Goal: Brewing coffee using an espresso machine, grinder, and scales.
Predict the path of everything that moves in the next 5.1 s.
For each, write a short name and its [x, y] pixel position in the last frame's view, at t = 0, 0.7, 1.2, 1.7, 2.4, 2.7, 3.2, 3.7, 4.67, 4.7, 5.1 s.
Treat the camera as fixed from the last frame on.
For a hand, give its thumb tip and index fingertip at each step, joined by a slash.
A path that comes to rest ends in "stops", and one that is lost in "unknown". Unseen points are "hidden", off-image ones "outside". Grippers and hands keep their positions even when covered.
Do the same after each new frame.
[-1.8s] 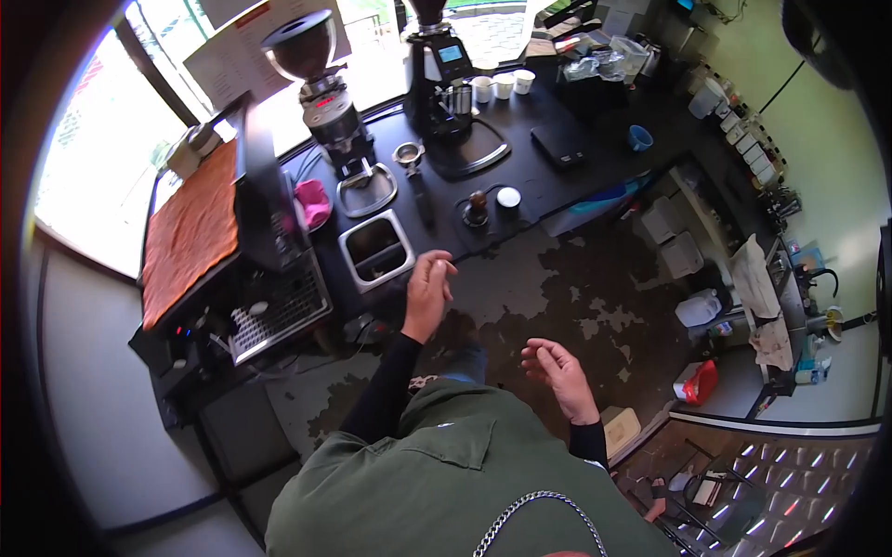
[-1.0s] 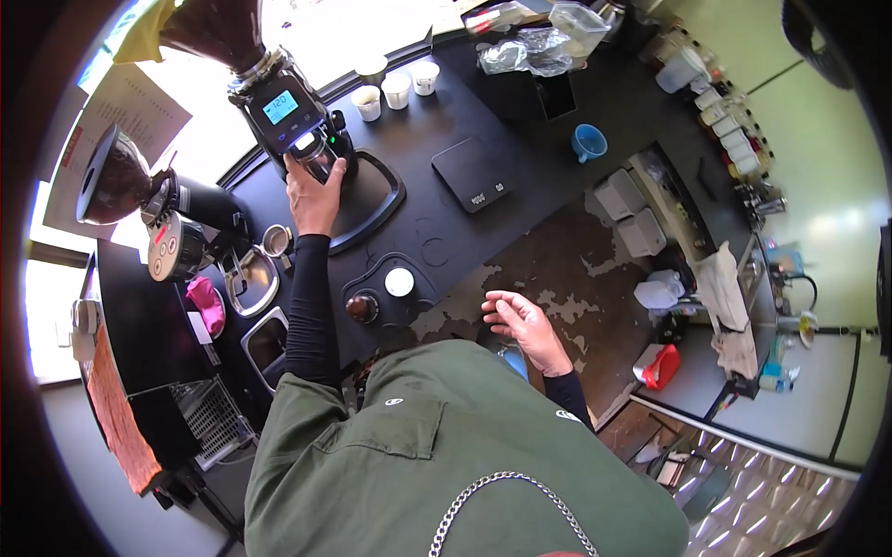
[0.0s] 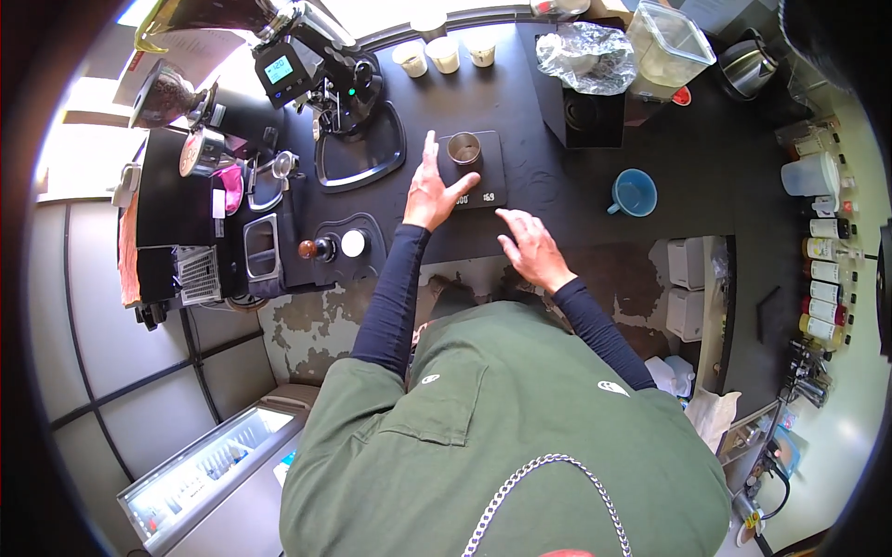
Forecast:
steel dosing cup: [464, 152] [464, 152] [464, 152] [464, 152] [464, 152] [464, 152] [464, 152] [396, 125] [343, 114] stops
left hand: [470, 175]/[429, 137] [445, 248]/[441, 217] [482, 305]/[460, 292] [524, 433]/[507, 408] [490, 469]/[536, 468] [470, 407]/[491, 383] [410, 333]/[395, 335] [446, 260]/[442, 260] [329, 252]/[368, 258] [326, 253]/[366, 259] [297, 258]/[341, 260]
right hand: [503, 239]/[502, 211] [503, 237]/[515, 197] [480, 319]/[496, 305] [569, 513]/[559, 500] [492, 462]/[484, 430] [472, 413]/[474, 402] [485, 197]/[508, 176] [398, 150]/[409, 126] [369, 103]/[375, 85] [369, 100]/[374, 88] [369, 94]/[371, 87]

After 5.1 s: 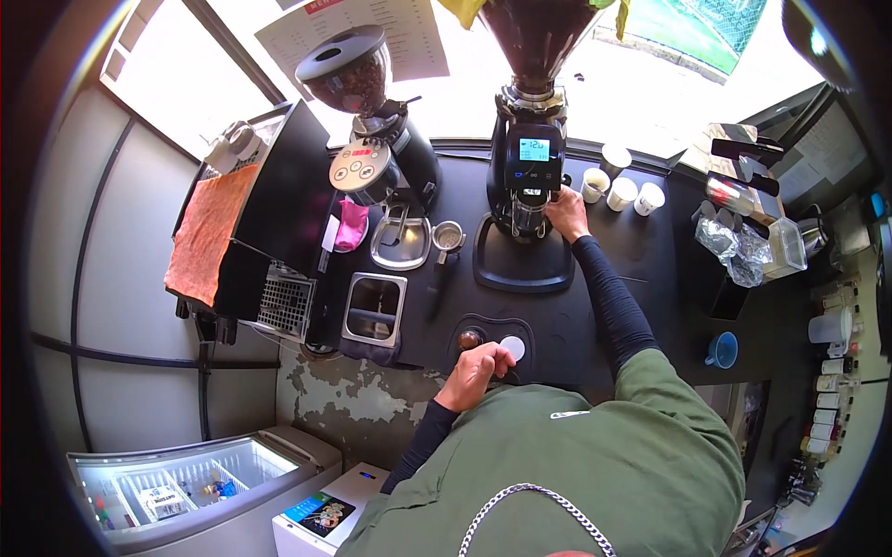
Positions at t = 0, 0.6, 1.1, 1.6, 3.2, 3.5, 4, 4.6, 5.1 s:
tall cream ceramic cup: [223, 153] [223, 153] [223, 153] [223, 153] [223, 153] [223, 153] [220, 154] [237, 102] [299, 90]
left hand: [490, 358]/[509, 364] [514, 363]/[524, 368] [559, 370]/[539, 354] [535, 412]/[493, 398] [246, 430]/[243, 422] [176, 320]/[169, 309] [171, 275]/[165, 266] [176, 288]/[177, 281] [184, 297]/[186, 292]
right hand: [544, 200]/[546, 193] [549, 199]/[551, 193] [559, 327]/[540, 319] [503, 383]/[449, 381] [237, 306]/[227, 285] [229, 296]/[218, 272] [220, 165]/[237, 124] [237, 108]/[271, 79] [305, 95]/[340, 73]

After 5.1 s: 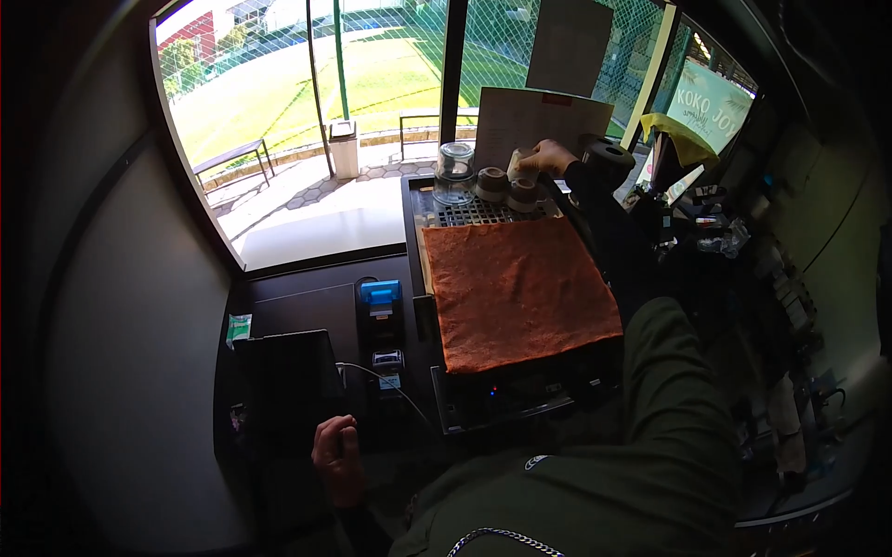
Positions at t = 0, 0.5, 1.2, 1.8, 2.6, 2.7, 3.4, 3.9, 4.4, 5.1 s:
small brown and white cup: [523, 194] [523, 194] [553, 178] [537, 178] hidden hidden [534, 179] [534, 179] [534, 179] hidden
small brown and white cup: [491, 184] [491, 184] [491, 184] [491, 184] [476, 178] [477, 178] [473, 178] [473, 178] [473, 178] hidden
orange cloth: [519, 291] [519, 291] [519, 291] [519, 291] [519, 291] [519, 291] [513, 291] [513, 261] [527, 252] [527, 252]
clear drinking glass: [454, 173] [454, 173] [454, 173] [454, 173] [454, 173] [454, 173] [454, 173] [454, 173] [432, 176] [560, 322]
left hand: [350, 427]/[349, 420] [357, 423]/[356, 416] [354, 424]/[354, 416] [362, 429]/[362, 422] [369, 429]/[369, 423] [368, 431]/[368, 425] [454, 267]/[446, 250] [446, 221]/[429, 217] [451, 179]/[413, 150] [533, 323]/[551, 288]
right hand: [517, 171]/[532, 161] [510, 176]/[528, 172] [543, 181]/[554, 159] [525, 181]/[534, 168] [479, 192]/[468, 163] [478, 190]/[468, 160] [539, 258]/[546, 225] [529, 229]/[536, 202] [630, 262]/[625, 229] [720, 360]/[714, 346]

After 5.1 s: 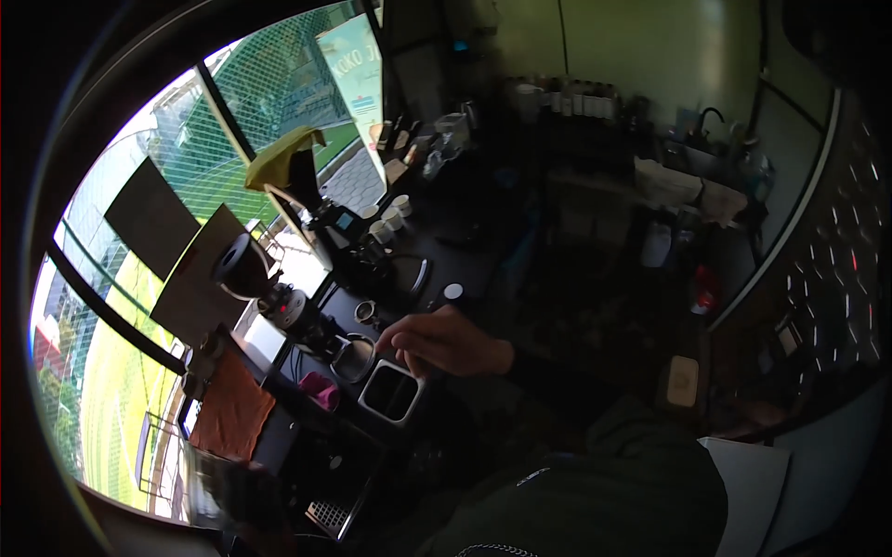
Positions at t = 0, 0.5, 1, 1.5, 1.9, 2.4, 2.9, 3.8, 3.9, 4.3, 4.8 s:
steel dosing cup: hidden [380, 253] [380, 253] [380, 253] [380, 253] [380, 253] [380, 253] [372, 265] [379, 266] [435, 272] [467, 220]
clear drinking glass: [216, 487] [558, 311] [598, 218] [582, 152] [567, 127] hidden hidden hidden hidden hidden hidden
left hand: [216, 494]/[219, 457] [567, 337]/[542, 295] [587, 202]/[586, 169] [564, 175]/[561, 164] [554, 154]/[546, 152] [576, 166]/[573, 167] [624, 228]/[629, 241] [532, 265]/[535, 276] [519, 262]/[522, 274] [472, 262]/[478, 276] [443, 274]/[447, 284]
right hand: [401, 353]/[383, 346] [558, 335]/[560, 289] [590, 226]/[603, 210] [577, 155]/[588, 147] [560, 127]/[573, 124] [542, 192]/[541, 198] [555, 238]/[557, 246] [374, 274]/[367, 244] [387, 277]/[376, 254] [444, 278]/[425, 264] [466, 231]/[464, 213]

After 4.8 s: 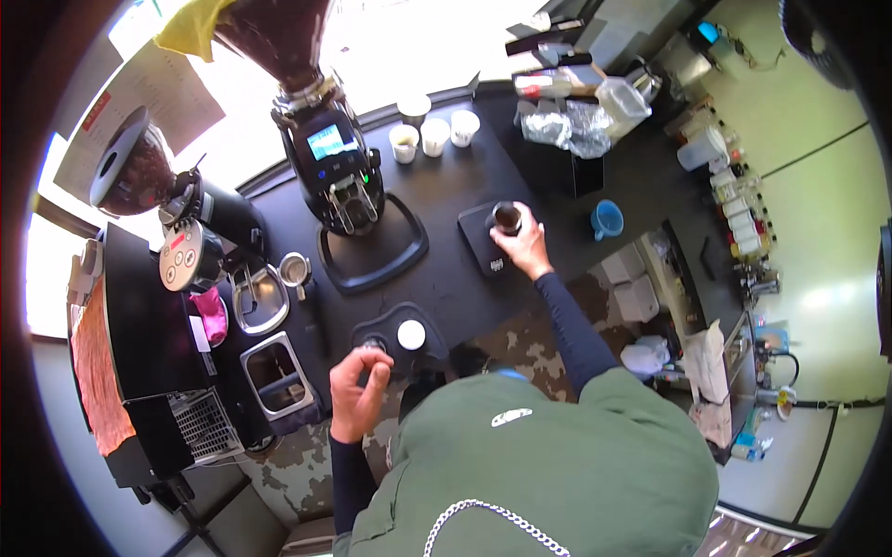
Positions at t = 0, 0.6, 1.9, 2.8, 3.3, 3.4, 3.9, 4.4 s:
steel dosing cup: [506, 219] [499, 219] [412, 213] [353, 204] stops
left hand: [386, 363]/[385, 364] [469, 335]/[465, 340] [465, 299]/[456, 304] [393, 331]/[398, 332] [386, 343]/[392, 343] stops
right hand: [492, 232]/[512, 205] [482, 241]/[492, 202] [416, 234]/[409, 206] [374, 186]/[369, 167] [363, 180]/[359, 168] stops

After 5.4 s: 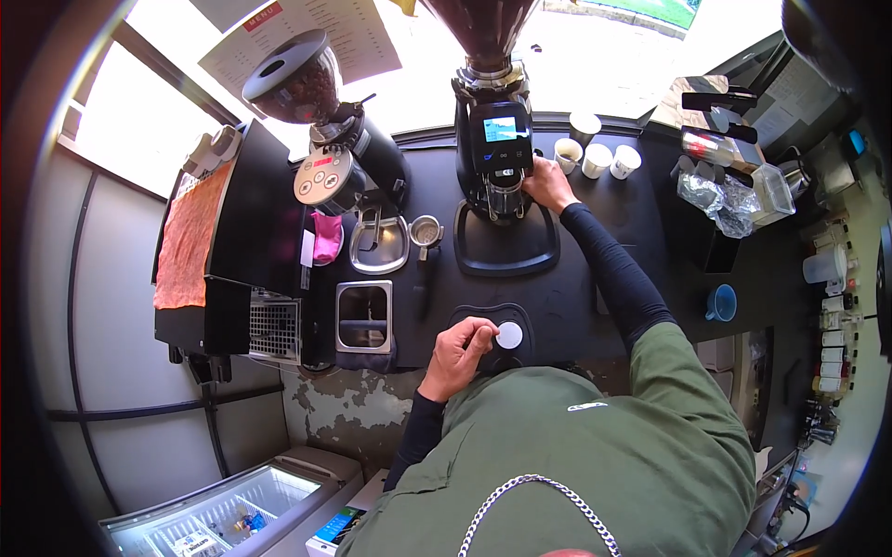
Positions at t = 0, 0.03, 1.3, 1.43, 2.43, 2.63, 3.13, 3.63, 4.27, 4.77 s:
steel dosing cup: [505, 195] [505, 195] [558, 264] [599, 265] [629, 268] stops
black measuring spoon: hidden hidden hidden hidden hidden hidden [601, 170] [579, 154] [655, 249] [640, 262]
left hand: [489, 329]/[494, 334] [490, 329]/[494, 334] [513, 336]/[514, 339] [522, 336]/[523, 341] [620, 373]/[615, 368] [623, 377]/[614, 386] [585, 370]/[572, 369] [489, 360]/[481, 363] [551, 362]/[546, 360] [557, 377]/[549, 373]
right hand: [517, 176]/[520, 166] [517, 176]/[520, 165] [548, 284]/[560, 245] [582, 284]/[600, 251] [643, 269]/[642, 262] [644, 268]/[643, 260] [595, 176]/[599, 165] [582, 156]/[580, 151] [677, 244]/[666, 245] [644, 259]/[645, 256]

